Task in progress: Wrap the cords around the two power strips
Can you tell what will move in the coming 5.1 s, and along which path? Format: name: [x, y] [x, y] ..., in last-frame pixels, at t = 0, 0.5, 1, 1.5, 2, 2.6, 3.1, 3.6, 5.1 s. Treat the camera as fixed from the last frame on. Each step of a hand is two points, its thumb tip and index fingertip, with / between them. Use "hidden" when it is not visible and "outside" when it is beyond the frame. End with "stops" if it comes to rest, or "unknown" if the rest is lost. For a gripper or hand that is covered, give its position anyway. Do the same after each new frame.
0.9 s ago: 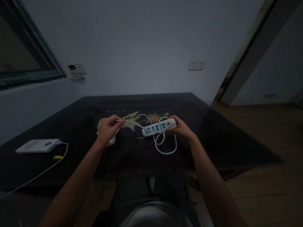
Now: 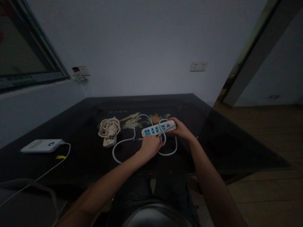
white power strip with blue sockets and cord: [159, 129] [159, 129] [157, 129] [160, 126] [159, 126] [163, 125] [165, 125] [165, 125] [166, 120]
left hand: [162, 142]/[158, 143] [159, 143]/[157, 146] [157, 144]/[155, 145] [144, 141]/[142, 144] [140, 131]/[137, 135] [140, 123]/[139, 124] [142, 129]/[142, 131] [149, 145]/[147, 146] [150, 134]/[154, 129]
right hand: [168, 132]/[168, 121] [168, 132]/[168, 122] [167, 133]/[167, 121] [168, 131]/[169, 119] [168, 131]/[169, 120] [171, 131]/[173, 122] [173, 130]/[175, 121] [173, 130]/[175, 121] [172, 125]/[177, 117]

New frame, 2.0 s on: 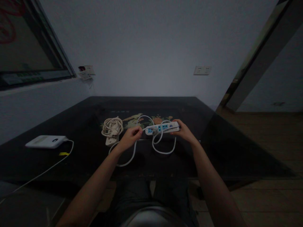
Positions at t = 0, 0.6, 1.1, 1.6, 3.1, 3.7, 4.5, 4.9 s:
white power strip with blue sockets and cord: [162, 128] [165, 128] [168, 128] [168, 127] [168, 122] [173, 116] [167, 124] [161, 127]
left hand: [143, 132]/[140, 136] [143, 124]/[142, 125] [145, 130]/[144, 132] [152, 146]/[149, 148] [152, 135]/[156, 131] [154, 130]/[155, 132] [155, 133]/[158, 132] [157, 136]/[160, 136]
right hand: [170, 134]/[172, 123] [174, 133]/[176, 124] [176, 133]/[178, 124] [175, 132]/[178, 124] [175, 128]/[180, 120] [178, 123]/[184, 116] [172, 129]/[178, 122] [169, 133]/[173, 128]

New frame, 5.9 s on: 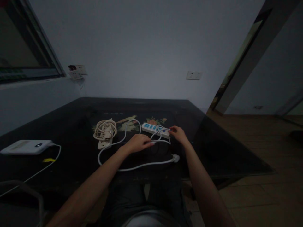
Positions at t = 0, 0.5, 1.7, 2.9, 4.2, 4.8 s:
white power strip with blue sockets and cord: [156, 131] [156, 130] [160, 131] [167, 135] [164, 135] [164, 135]
left hand: [153, 143]/[149, 145] [145, 131]/[145, 135] [148, 135]/[156, 125] [157, 138]/[161, 129] [161, 139]/[162, 143] [158, 138]/[161, 136]
right hand: [169, 131]/[169, 130] [173, 126]/[171, 126] [166, 153]/[169, 145] [165, 153]/[166, 142] [169, 139]/[165, 134] [170, 136]/[169, 135]

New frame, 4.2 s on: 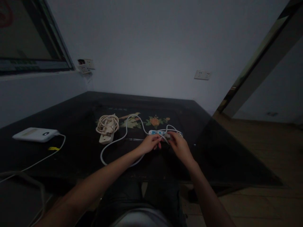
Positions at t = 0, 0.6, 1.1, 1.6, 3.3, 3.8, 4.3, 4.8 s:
white power strip with blue sockets and cord: [166, 134] [166, 135] [166, 136] [167, 136] [166, 136] [165, 134] [165, 136] [141, 136]
left hand: [162, 139]/[163, 142] [160, 137]/[162, 135] [157, 136]/[159, 135] [155, 138]/[158, 136] [157, 144]/[160, 138] [156, 144]/[161, 139] [159, 141]/[163, 132] [136, 145]/[137, 134]
right hand: [170, 140]/[167, 134] [172, 136]/[171, 135] [250, 117]/[253, 125] [214, 118]/[210, 111] [215, 115]/[222, 118] unknown

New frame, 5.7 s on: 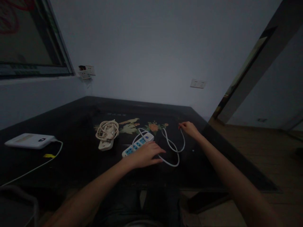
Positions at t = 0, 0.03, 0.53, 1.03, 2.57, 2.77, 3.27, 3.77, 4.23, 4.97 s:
white power strip with blue sockets and cord: [138, 145] [138, 145] [140, 147] [139, 147] [138, 147] [138, 147] [140, 145] [139, 137] [146, 121] [144, 130]
left hand: [162, 162]/[166, 155] [163, 165]/[167, 157] [162, 123]/[161, 127] [141, 109]/[142, 111] [139, 122]/[140, 121] [141, 122]/[144, 120] [136, 158]/[131, 150] [137, 145]/[132, 142] [147, 127]/[146, 127] [147, 131]/[145, 127]
right hand: [179, 124]/[179, 129] [181, 125]/[180, 129] [222, 121]/[219, 115] [230, 142]/[225, 140] [163, 128]/[165, 130] [166, 130]/[167, 131] [151, 134]/[150, 136] [146, 150]/[151, 152] [151, 141]/[148, 141] [155, 134]/[153, 128]

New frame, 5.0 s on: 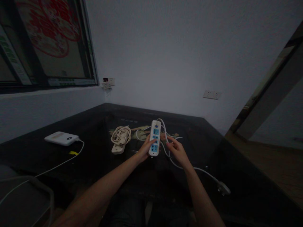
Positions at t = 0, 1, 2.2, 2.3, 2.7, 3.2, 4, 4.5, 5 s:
left hand: [157, 140]/[156, 136] [156, 139]/[157, 137] [152, 135]/[151, 133] [152, 135]/[149, 133] [153, 137]/[152, 134] [151, 136]/[155, 137] [153, 135]/[155, 134] [154, 136]/[156, 136] [155, 136]/[156, 137]
right hand: [166, 144]/[164, 137] [163, 147]/[157, 141] [156, 151]/[153, 143] [156, 151]/[153, 144] [157, 151]/[153, 144] [156, 152]/[153, 145] [160, 147]/[161, 148] [165, 148]/[166, 151] [155, 158]/[156, 159]

